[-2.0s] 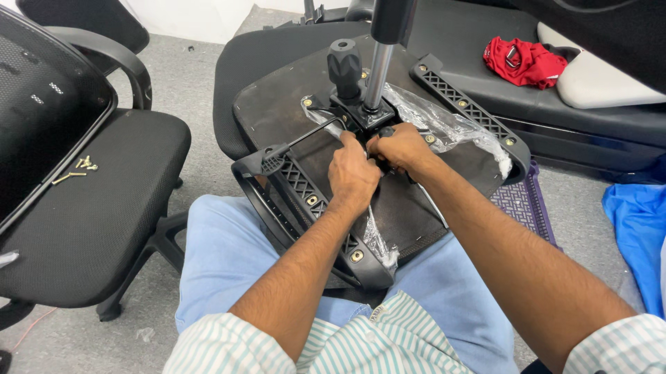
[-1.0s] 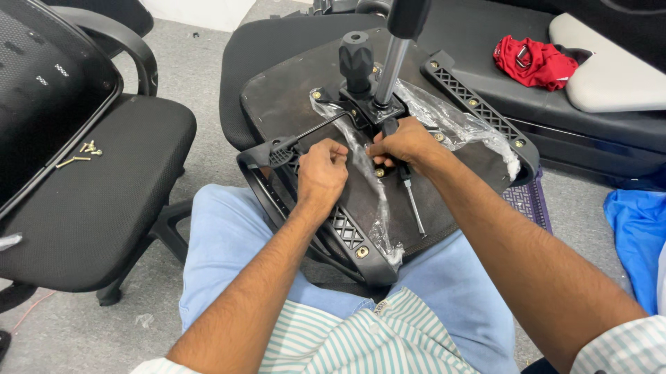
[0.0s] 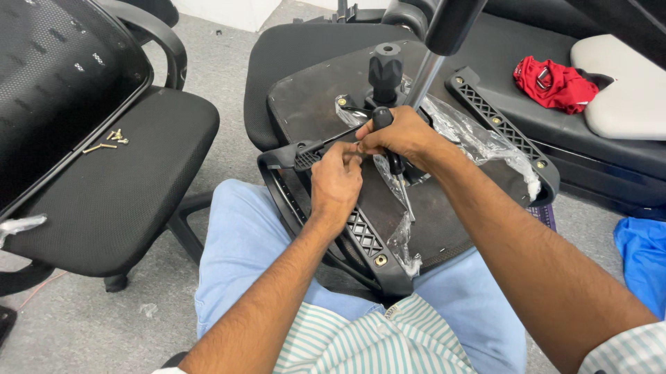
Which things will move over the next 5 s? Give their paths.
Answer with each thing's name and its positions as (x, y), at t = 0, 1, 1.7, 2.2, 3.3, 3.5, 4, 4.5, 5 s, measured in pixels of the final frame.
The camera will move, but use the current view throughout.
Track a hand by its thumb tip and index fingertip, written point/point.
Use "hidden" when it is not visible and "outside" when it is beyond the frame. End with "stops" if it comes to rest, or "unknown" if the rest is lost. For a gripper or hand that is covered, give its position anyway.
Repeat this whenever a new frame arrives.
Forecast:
black-handled screwdriver: (394, 161) (386, 153) (405, 207) (408, 211) (416, 216) (416, 226) (424, 230) (415, 217) (418, 227)
brass screw: (359, 150) (340, 144) (372, 223) (371, 226) (382, 234) (383, 235) (388, 239) (392, 242) (382, 247)
left hand: (355, 155)/(354, 147) (347, 178)/(307, 195) (345, 180)/(312, 192) (346, 182)/(305, 193) (348, 181)/(303, 192) (347, 180)/(302, 194) (346, 180)/(300, 194) (348, 181)/(304, 193) (351, 182)/(296, 185)
right hand: (364, 145)/(362, 138) (344, 140)/(348, 136) (368, 218)/(372, 217) (367, 220)/(371, 219) (377, 226)/(375, 226) (393, 247)/(392, 242) (406, 259)/(405, 247) (385, 238)/(398, 235) (396, 248)/(385, 243)

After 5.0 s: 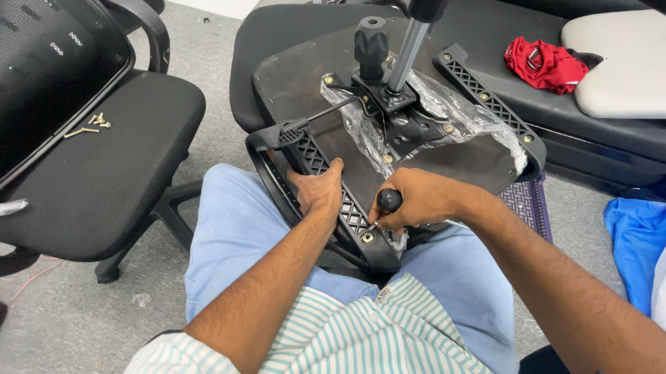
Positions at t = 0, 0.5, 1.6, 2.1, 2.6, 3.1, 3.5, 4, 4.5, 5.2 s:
black-handled screwdriver: (408, 206) (399, 214) (396, 215) (395, 214) (397, 216) (379, 192) (400, 165) (400, 176) (405, 197) (398, 209)
left hand: (341, 165)/(286, 171) (339, 165)/(287, 171) (339, 164)/(288, 171) (337, 163)/(286, 170) (340, 162)/(287, 170) (342, 153)/(287, 170) (352, 181)/(345, 191) (352, 180)/(340, 193) (352, 180)/(344, 192) (353, 174)/(325, 185)
right hand: (387, 227)/(376, 223) (380, 239)/(370, 232) (374, 245)/(364, 229) (366, 242)/(375, 229) (370, 243)/(369, 232) (381, 214)/(355, 186) (384, 172)/(376, 122) (394, 188)/(397, 127) (397, 207)/(419, 141) (389, 213)/(409, 150)

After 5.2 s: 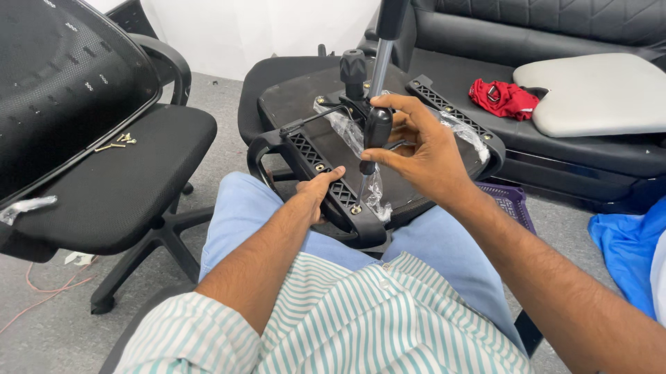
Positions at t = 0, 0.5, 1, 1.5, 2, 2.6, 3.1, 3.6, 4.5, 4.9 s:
right hand: (365, 159)/(374, 105) (376, 145)/(372, 104) (368, 136)/(373, 99) (365, 144)/(363, 99) (367, 139)/(372, 93) (371, 139)/(378, 102) (371, 149)/(370, 104) (367, 151)/(371, 102) (360, 155)/(365, 109) (367, 148)/(360, 106)

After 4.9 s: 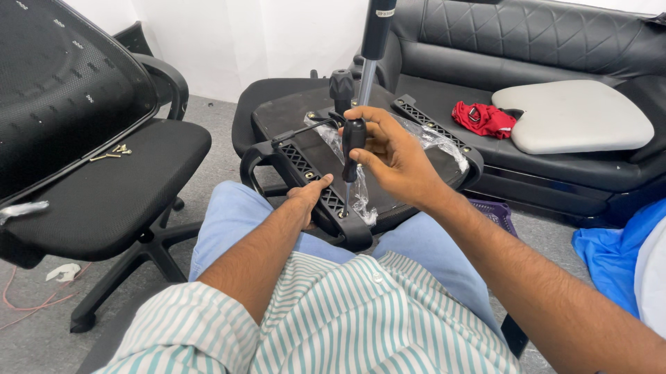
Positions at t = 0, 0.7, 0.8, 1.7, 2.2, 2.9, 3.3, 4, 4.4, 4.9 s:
left hand: (331, 176)/(311, 194) (330, 176)/(312, 194) (330, 176)/(313, 194) (330, 177)/(311, 195) (333, 204)/(337, 194) (341, 224)/(338, 207) stops
right hand: (355, 154)/(348, 116) (356, 154)/(350, 116) (357, 153)/(350, 116) (356, 153)/(350, 116) (358, 153)/(351, 114) (353, 162)/(342, 121) (345, 159)/(359, 122) (355, 148)/(356, 125) (358, 161)/(366, 126) (362, 160)/(367, 124)

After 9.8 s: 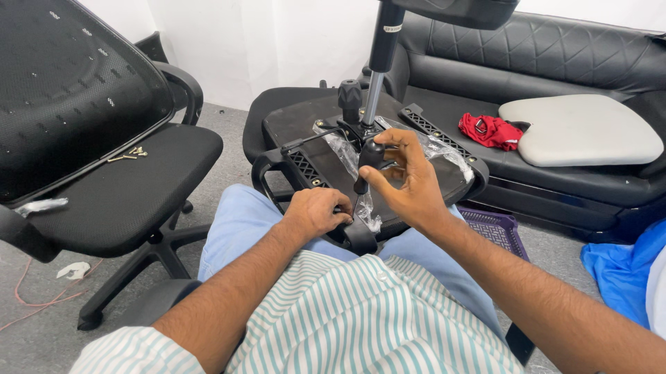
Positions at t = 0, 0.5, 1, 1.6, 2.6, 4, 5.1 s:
right hand: (365, 173)/(379, 141) (364, 170)/(381, 142) (365, 177)/(369, 143) (361, 178)/(366, 142) (363, 182)/(361, 149) (359, 183)/(376, 156) (373, 173)/(383, 136)

